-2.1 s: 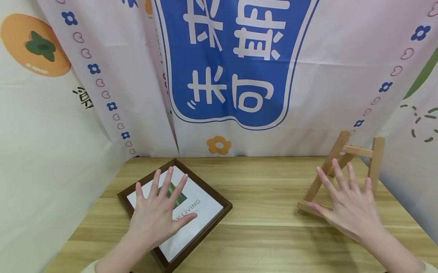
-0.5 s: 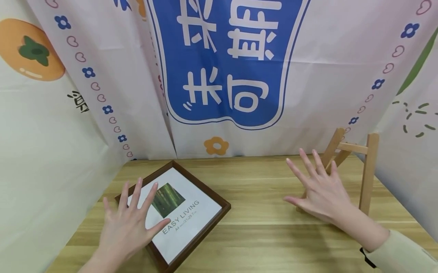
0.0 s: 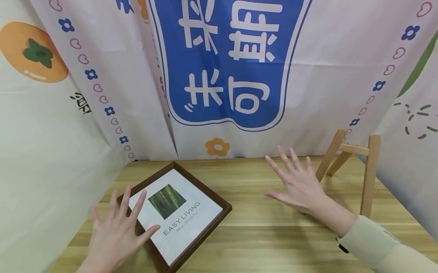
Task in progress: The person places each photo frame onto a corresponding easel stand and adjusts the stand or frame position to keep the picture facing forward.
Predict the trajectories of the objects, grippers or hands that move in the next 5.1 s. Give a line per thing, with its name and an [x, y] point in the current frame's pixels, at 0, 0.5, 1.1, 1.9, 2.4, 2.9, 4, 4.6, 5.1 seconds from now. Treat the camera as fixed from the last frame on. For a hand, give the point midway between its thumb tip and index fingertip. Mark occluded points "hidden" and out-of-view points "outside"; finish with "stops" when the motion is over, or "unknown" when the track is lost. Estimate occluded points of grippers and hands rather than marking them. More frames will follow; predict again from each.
brown wooden photo frame: [174, 215] [174, 215] [174, 215] [174, 215] [174, 215] [174, 214] [170, 199] [184, 166] [223, 148]
left hand: [148, 208] [144, 217] [132, 227] [136, 236] [139, 238] [139, 239] [137, 228] [149, 201] [183, 181]
right hand: [259, 175] [231, 184] [205, 184] [201, 190] [203, 193] [203, 194] [205, 180] [229, 161] [270, 158]

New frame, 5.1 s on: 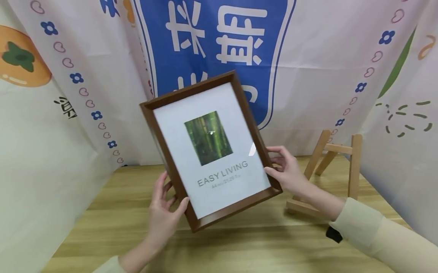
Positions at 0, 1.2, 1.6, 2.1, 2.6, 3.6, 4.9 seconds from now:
brown wooden photo frame: [211, 150] [303, 134] [331, 136] [344, 150] [345, 152] [345, 153] [335, 151]
light wooden easel stand: [331, 180] [331, 180] [331, 180] [331, 180] [331, 180] [331, 180] [316, 212]
left hand: [172, 185] [246, 154] [269, 151] [283, 158] [282, 158] [279, 186] [272, 186]
right hand: [259, 159] [342, 168] [370, 173] [381, 185] [378, 189] [369, 205] [352, 204]

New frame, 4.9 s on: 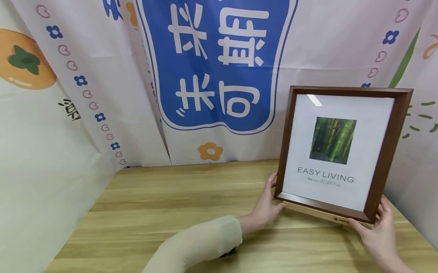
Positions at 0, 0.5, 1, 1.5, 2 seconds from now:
brown wooden photo frame: [338, 152] [305, 147] [279, 143] [254, 143] [241, 142]
light wooden easel stand: [320, 215] [293, 207] [273, 203] [253, 202] [242, 200]
left hand: [274, 188] [252, 187] [234, 186] [214, 187] [204, 187]
right hand: [356, 207] [327, 197] [305, 188] [283, 185] [271, 183]

